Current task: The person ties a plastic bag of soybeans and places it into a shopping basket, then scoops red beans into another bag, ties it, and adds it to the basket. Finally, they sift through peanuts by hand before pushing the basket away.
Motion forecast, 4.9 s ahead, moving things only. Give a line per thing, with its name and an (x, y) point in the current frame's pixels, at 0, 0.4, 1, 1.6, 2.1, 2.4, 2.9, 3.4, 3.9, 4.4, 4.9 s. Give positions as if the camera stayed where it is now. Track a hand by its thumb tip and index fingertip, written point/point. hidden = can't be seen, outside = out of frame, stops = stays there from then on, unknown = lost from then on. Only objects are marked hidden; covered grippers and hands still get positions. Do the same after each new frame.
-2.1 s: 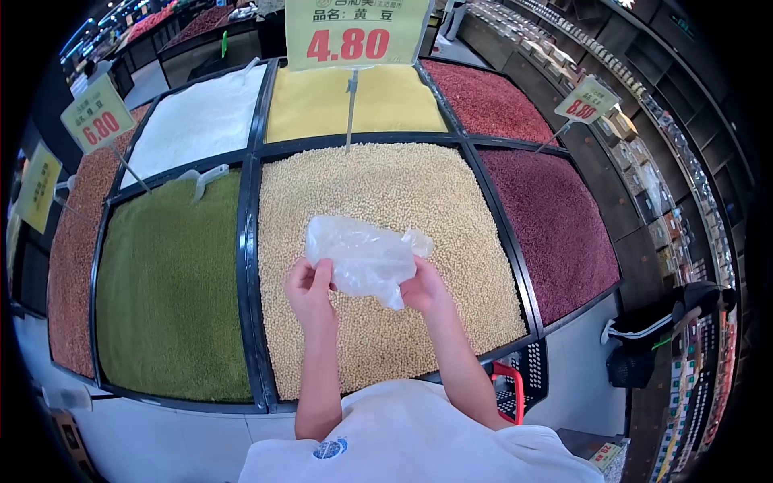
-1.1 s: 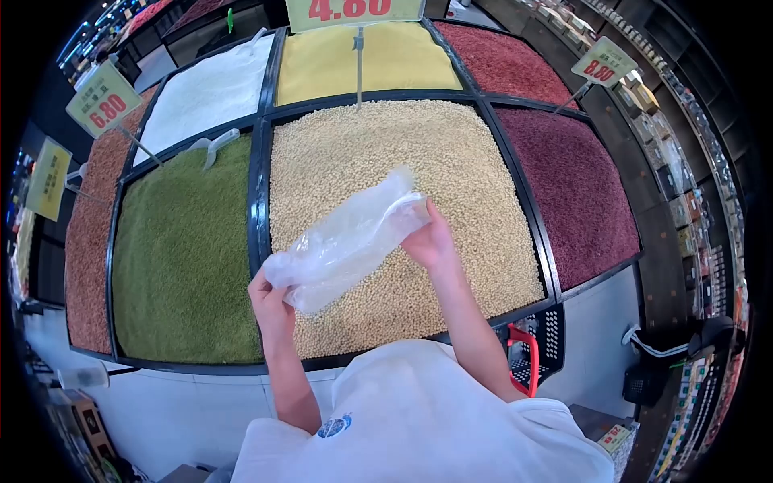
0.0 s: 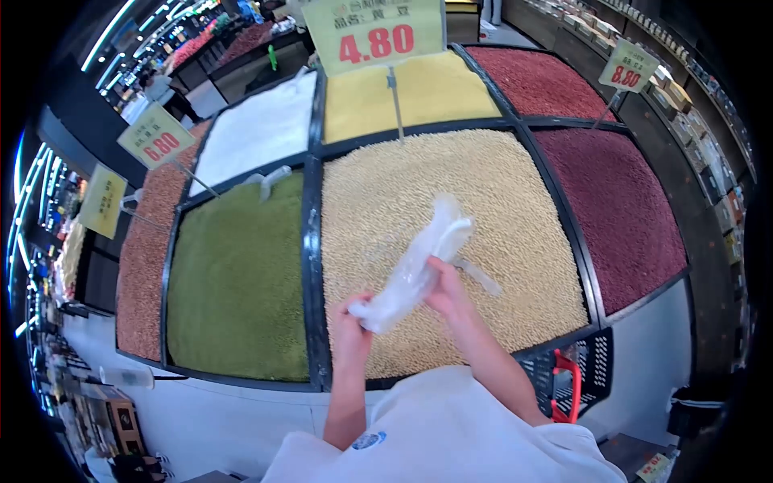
clear plastic bag: (413, 270) (421, 293) (430, 282) (448, 311) (475, 315) (506, 377) (566, 390) (546, 399) (541, 389) stops
left hand: (363, 308)/(365, 296) (370, 333)/(374, 329) (409, 341)/(413, 334) (429, 367)/(434, 361) (484, 352)/(489, 340) (566, 385)/(567, 385) (569, 361)/(570, 359) (589, 408)/(596, 391) (588, 410)/(580, 393) (582, 404)/(577, 392) (582, 406)/(576, 397)
right hand: (428, 253)/(415, 247) (455, 246)/(439, 244) (455, 258)/(437, 258) (502, 254)/(495, 262) (597, 295)/(590, 295) (616, 365)/(615, 366) (651, 398)/(648, 400) (598, 398)/(597, 399) (595, 432)/(605, 420) unknown

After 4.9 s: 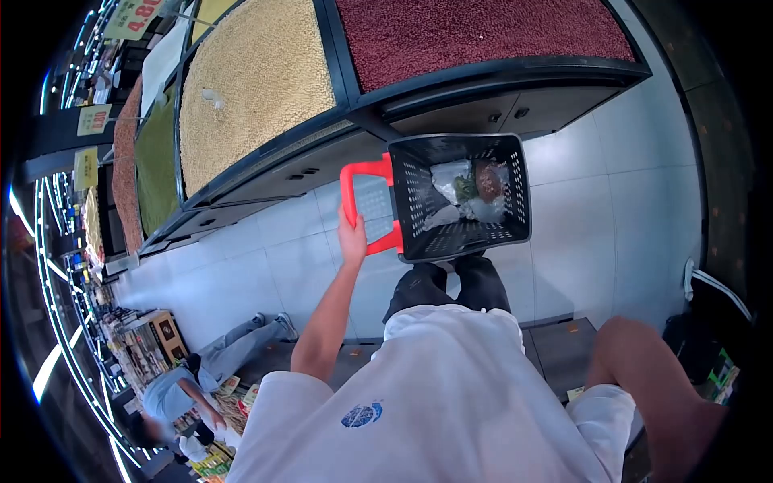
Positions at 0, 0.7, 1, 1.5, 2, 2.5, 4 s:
clear plastic bag: (442, 217) (442, 217) (442, 217) (442, 217) (442, 217) (442, 217) (432, 63)
black shopping basket with red handle: (458, 197) (459, 196) (459, 194) (467, 191) (467, 196) (468, 197) (566, 203)
left hand: (357, 219)/(345, 204) (358, 217)/(346, 204) (360, 216)/(348, 207) (375, 218)/(361, 211) (383, 220)/(371, 214) (388, 210)/(377, 205) (212, 104)/(210, 112)

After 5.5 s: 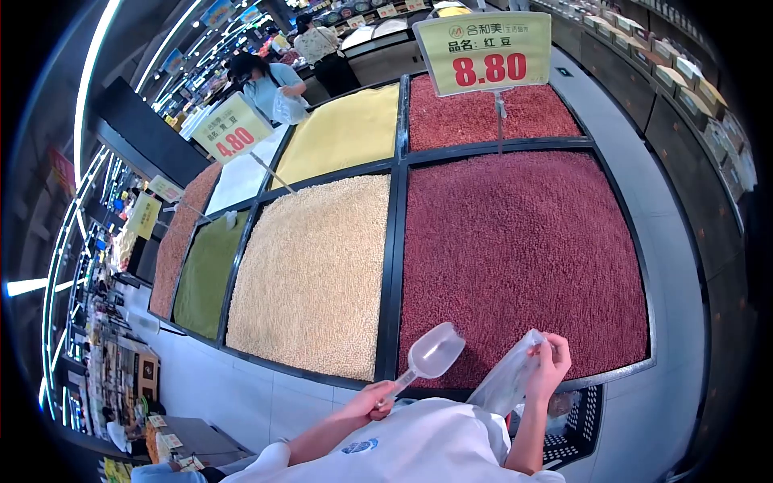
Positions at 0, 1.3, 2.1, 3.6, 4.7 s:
clear plastic bag: (507, 377) (474, 351) (445, 377) (391, 362) (402, 371)
clear plastic scoop: (428, 357) (458, 331) stops
left hand: (393, 382)/(400, 391) (480, 349)/(483, 330) (442, 371)/(446, 360) (351, 308)/(360, 309) (356, 316)/(362, 315)
right hand: (545, 342)/(543, 338) (490, 349)/(499, 327) (498, 355)/(506, 342) (413, 398)/(408, 384) (446, 400)/(445, 392)

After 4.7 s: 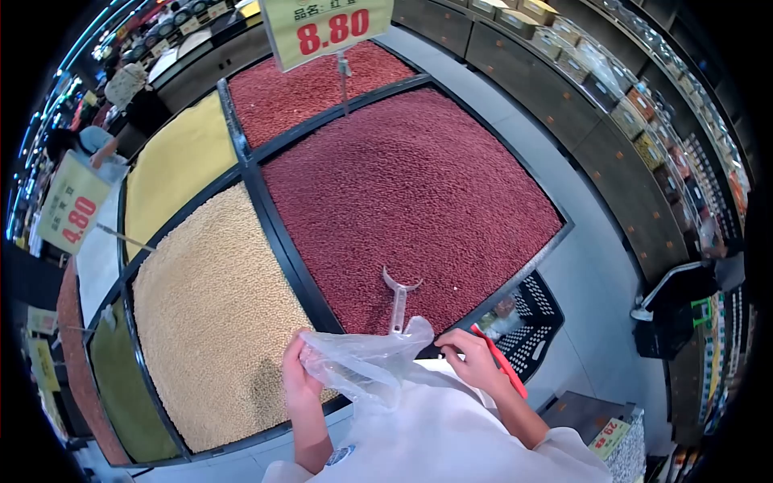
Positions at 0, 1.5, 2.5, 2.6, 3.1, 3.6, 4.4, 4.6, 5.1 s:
clear plastic bag: (366, 361) (345, 365) (312, 357) (286, 351) (303, 336) (298, 303) (333, 262) (343, 277) (349, 286)
left hand: (300, 336)/(305, 331) (289, 365)/(287, 350) (263, 373)/(263, 362) (255, 372)/(251, 361) (272, 353)/(269, 345) (286, 316)/(292, 312) (375, 283)/(374, 273) (384, 300)/(382, 299) (406, 317)/(402, 298)
right hand: (446, 350)/(440, 344) (411, 357)/(386, 348) (418, 311)/(417, 309) (410, 306)/(406, 311) (400, 291)/(396, 301) (408, 306)/(410, 313) (400, 320)/(402, 326) stops

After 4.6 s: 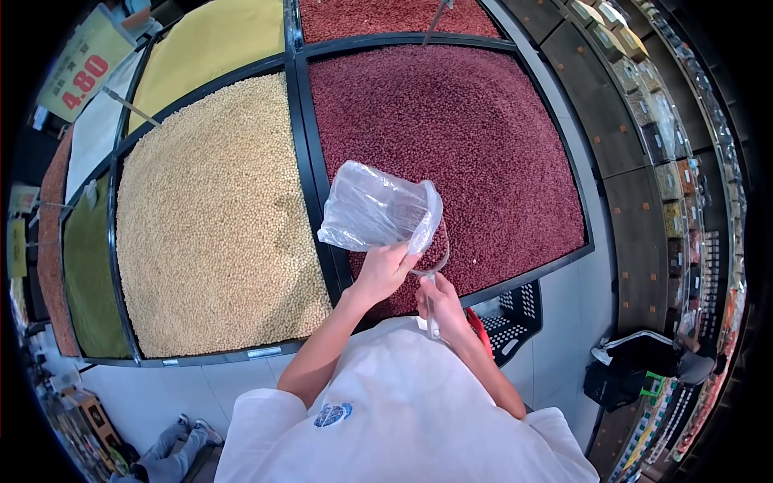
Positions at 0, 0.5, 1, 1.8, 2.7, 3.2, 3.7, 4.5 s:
clear plastic bag: (378, 211) (381, 223) (391, 221) (421, 214) (392, 227) (401, 231) (397, 234) (433, 247)
clear plastic scoop: (431, 256) (419, 252) (423, 243) (449, 225) (483, 242) (448, 180) stops
left hand: (417, 253)/(412, 250) (433, 279)/(435, 256) (453, 278)/(445, 263) (476, 269)/(476, 230) (404, 244)/(408, 233) (391, 273)/(386, 237) (429, 251)/(404, 208) (478, 274)/(488, 256)
right hand: (422, 278)/(420, 282) (421, 283)/(415, 284) (434, 281)/(426, 278) (470, 275)/(475, 245) (490, 306)/(503, 275) (454, 214)/(461, 188) (428, 234)/(425, 230) (429, 273)/(435, 257)

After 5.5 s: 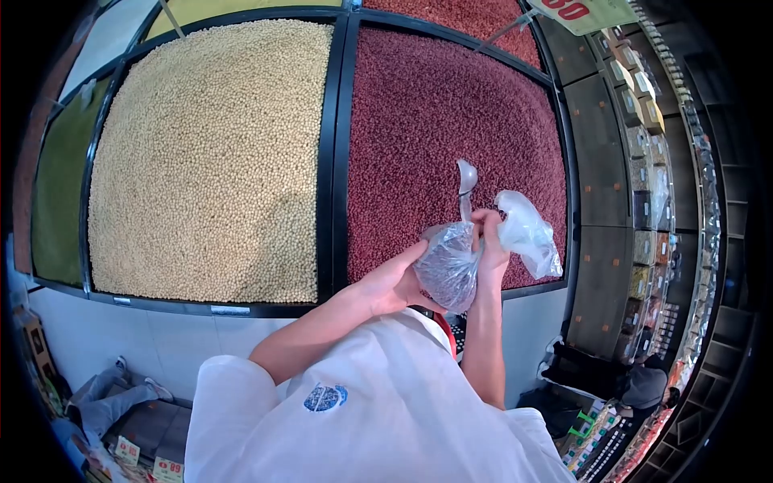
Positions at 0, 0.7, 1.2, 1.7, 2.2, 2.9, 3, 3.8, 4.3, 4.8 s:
clear plastic bag: (465, 256) (468, 245) (451, 256) (470, 275) (470, 261) (473, 305) (484, 288) (476, 269) (463, 264) (436, 280)
left hand: (422, 236)/(450, 248) (423, 276)/(413, 217) (436, 285)/(422, 214) (389, 252)/(414, 251) (377, 281)/(416, 223) (427, 296)/(451, 283) (411, 272)/(435, 263) (375, 225)/(411, 216) (371, 198)/(425, 196) (387, 218)/(445, 222)
right hand: (494, 211)/(471, 220) (489, 224)/(469, 213) (488, 230)/(461, 213) (488, 229)/(455, 231) (481, 225)/(465, 205) (480, 285)/(442, 254) (495, 259)/(479, 222) (466, 267)/(483, 228) (474, 271)/(485, 237) (454, 304)/(468, 282)

